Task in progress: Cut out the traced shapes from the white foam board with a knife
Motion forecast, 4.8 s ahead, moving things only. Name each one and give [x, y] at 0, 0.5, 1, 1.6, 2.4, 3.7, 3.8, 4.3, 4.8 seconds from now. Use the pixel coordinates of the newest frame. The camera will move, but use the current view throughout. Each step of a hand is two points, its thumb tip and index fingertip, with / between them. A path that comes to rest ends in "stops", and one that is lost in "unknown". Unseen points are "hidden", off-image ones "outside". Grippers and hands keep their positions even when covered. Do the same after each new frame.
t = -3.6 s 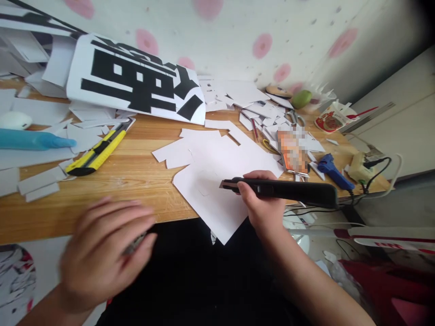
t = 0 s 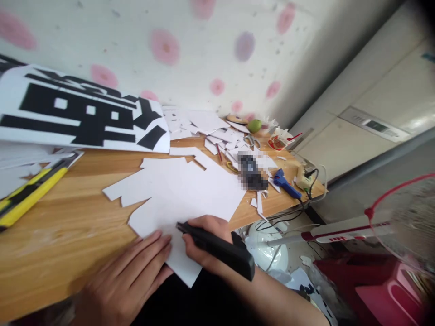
black utility knife: [216, 248] [222, 253] [226, 258] [234, 241] hidden [236, 231] [236, 232] [243, 242] [245, 231]
white foam board with cut edges: [180, 204] [177, 206] [175, 206] [176, 205] [177, 206] [168, 201] stops
left hand: [160, 264]/[173, 247] [171, 259]/[173, 245] [169, 258]/[173, 246] [170, 256]/[173, 246] [159, 255]/[169, 235] [185, 255]/[190, 235] [188, 257]/[190, 235] [187, 251]/[191, 234] [186, 252]/[188, 240]
right hand: [182, 237]/[186, 229] [186, 239]/[188, 231] [189, 242]/[189, 239] [196, 238]/[198, 232] unknown

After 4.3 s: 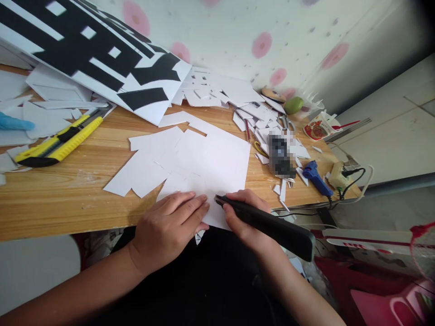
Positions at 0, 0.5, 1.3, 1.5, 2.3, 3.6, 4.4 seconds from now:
black utility knife: [266, 225] [269, 214] [256, 200] [257, 207] [282, 196] [305, 280] hidden
white foam board with cut edges: [192, 169] [193, 170] [194, 168] [194, 169] [194, 168] [184, 194] [204, 218]
left hand: [205, 218]/[211, 204] [203, 219]/[207, 209] [200, 217]/[205, 210] [201, 216]/[206, 209] [198, 215]/[205, 209] [169, 233]/[156, 197] [141, 268]/[160, 210]
right hand: [225, 204]/[225, 201] [230, 202]/[231, 197] [219, 200]/[218, 193] [218, 203]/[217, 196] [250, 194]/[250, 189] [281, 293]/[258, 268] unknown

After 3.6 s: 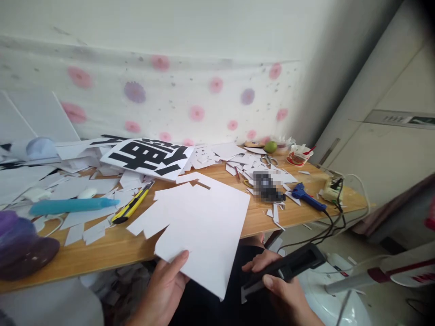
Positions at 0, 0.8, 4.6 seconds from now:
white foam board with cut edges: [197, 225] [209, 236] [141, 229]
left hand: [189, 248]/[180, 231] [175, 259]/[183, 238] unknown

